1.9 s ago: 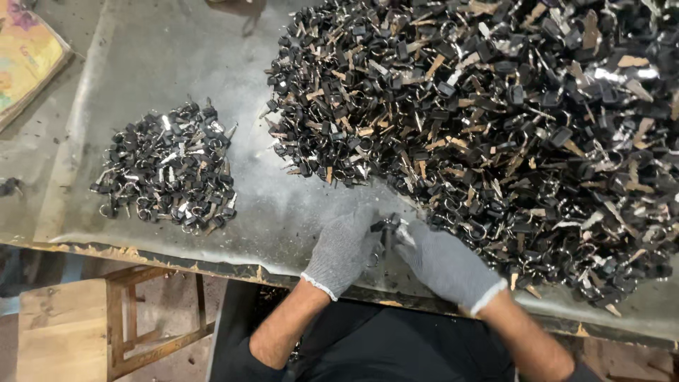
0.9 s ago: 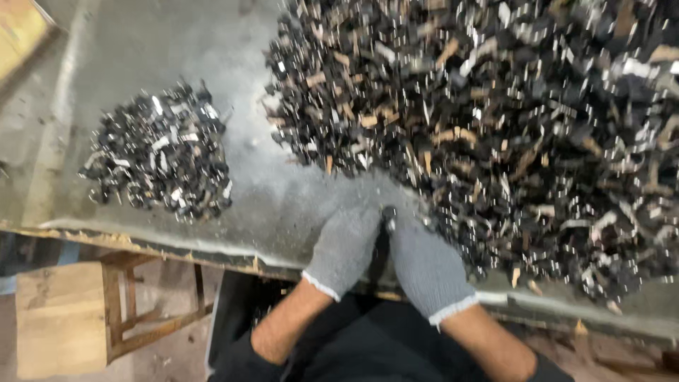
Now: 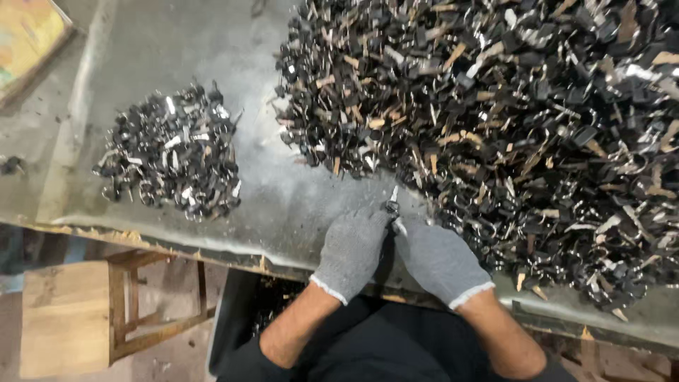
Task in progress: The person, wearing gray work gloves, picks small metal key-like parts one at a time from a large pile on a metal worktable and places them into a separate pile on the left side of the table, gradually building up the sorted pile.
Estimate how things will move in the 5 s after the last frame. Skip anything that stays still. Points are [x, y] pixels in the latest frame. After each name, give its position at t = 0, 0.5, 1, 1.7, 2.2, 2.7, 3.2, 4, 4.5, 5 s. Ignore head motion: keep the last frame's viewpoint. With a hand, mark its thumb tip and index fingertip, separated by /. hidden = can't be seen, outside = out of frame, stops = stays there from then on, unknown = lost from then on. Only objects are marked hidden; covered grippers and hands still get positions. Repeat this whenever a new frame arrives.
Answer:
black-headed keys on ring: hidden hidden hidden hidden [391, 221] [394, 203] [390, 208] [391, 212] [392, 215] [243, 159]
small metal hand tool: [399, 226] [397, 233] [397, 231] [400, 224] [371, 249] [391, 219] [401, 214] [400, 229] stops
left hand: [380, 229]/[382, 218] [381, 231]/[382, 205] [379, 235]/[379, 223] [386, 234]/[375, 234] [388, 208]/[410, 191] [378, 225]/[383, 201] [377, 225]/[379, 209] [380, 228]/[373, 223] [382, 235]/[382, 225] [338, 176]/[326, 169]
right hand: [402, 232]/[411, 217] [410, 251]/[410, 232] [404, 246]/[412, 216] [401, 238]/[411, 228] [385, 262]/[392, 246] [397, 232]/[405, 218] [399, 230]/[410, 216] [413, 252]/[418, 239] [407, 235]/[414, 226] [402, 247]/[409, 230]

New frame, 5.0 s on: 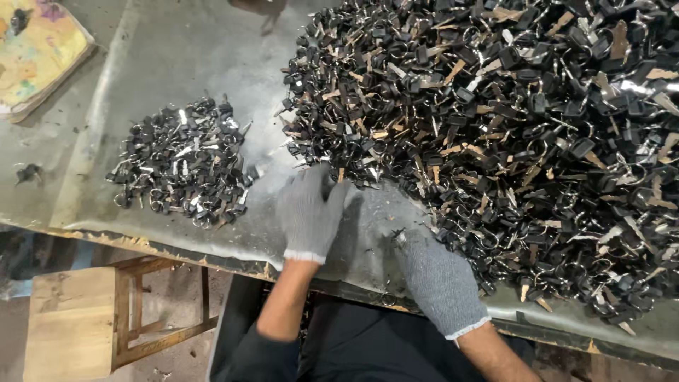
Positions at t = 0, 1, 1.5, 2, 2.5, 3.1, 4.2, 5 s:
left hand: [342, 187]/[329, 180] [377, 241]/[384, 225] [381, 242]/[386, 230] [377, 244]/[390, 223] [382, 245]/[376, 243] [383, 250]/[374, 252] [379, 239]/[383, 223] [380, 244]/[377, 240]
right hand: [405, 259]/[411, 242] [399, 260]/[410, 246] [408, 251]/[412, 242] [393, 259]/[400, 248] [413, 271]/[414, 250] [403, 254]/[412, 241] [396, 251]/[404, 230] [412, 266]/[411, 244]

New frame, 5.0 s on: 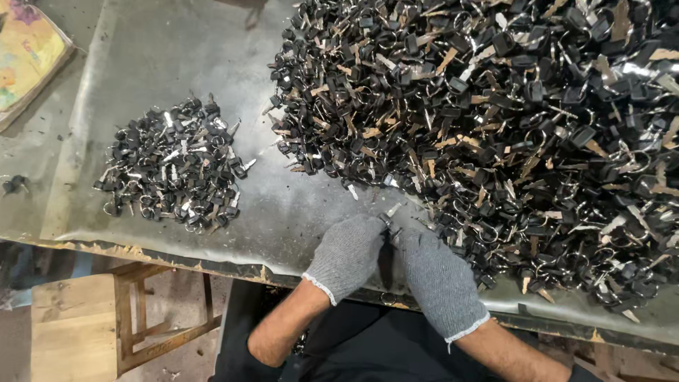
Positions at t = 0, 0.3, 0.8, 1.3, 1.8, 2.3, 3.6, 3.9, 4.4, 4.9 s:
small metal hand tool: [395, 238] [398, 232] [403, 223] [395, 232] [399, 242] [403, 235] [395, 241] [398, 235] [405, 232] [399, 241]
left hand: [379, 240]/[377, 235] [377, 242]/[380, 232] [378, 244]/[380, 226] [375, 241]/[380, 230] [381, 237]/[383, 226] [379, 232]/[381, 219] [379, 246]/[376, 241] stops
right hand: [413, 260]/[411, 238] [407, 252]/[413, 243] [400, 249]/[405, 239] [403, 245]/[406, 221] [414, 254]/[412, 223] [401, 246]/[406, 225] [411, 258]/[411, 242] [414, 253]/[416, 231] [393, 235]/[410, 211] [400, 255]/[415, 232]

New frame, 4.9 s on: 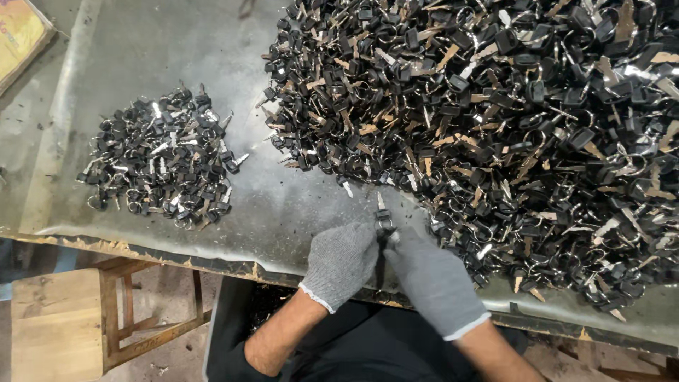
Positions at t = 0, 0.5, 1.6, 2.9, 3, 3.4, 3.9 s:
black-headed keys on ring: [383, 216] [393, 215] hidden [201, 219] stops
black-headed keys on ring: [345, 183] [345, 183] [345, 183] [391, 211] [389, 209] [391, 207] [392, 227]
small metal hand tool: [393, 239] [389, 237] [382, 241] [399, 224] [391, 225] [383, 233] [401, 236]
left hand: [374, 245]/[371, 237] [375, 243]/[373, 236] [350, 168]/[333, 168] [372, 233]/[380, 203] [373, 232]/[380, 203] [368, 234]/[380, 212] [372, 235]/[367, 232]
right hand: [394, 252]/[408, 229] [407, 255]/[410, 234] [388, 263]/[396, 237] [394, 238]/[396, 230] [397, 241]/[406, 226] [397, 252]/[398, 228] [404, 253]/[412, 228]

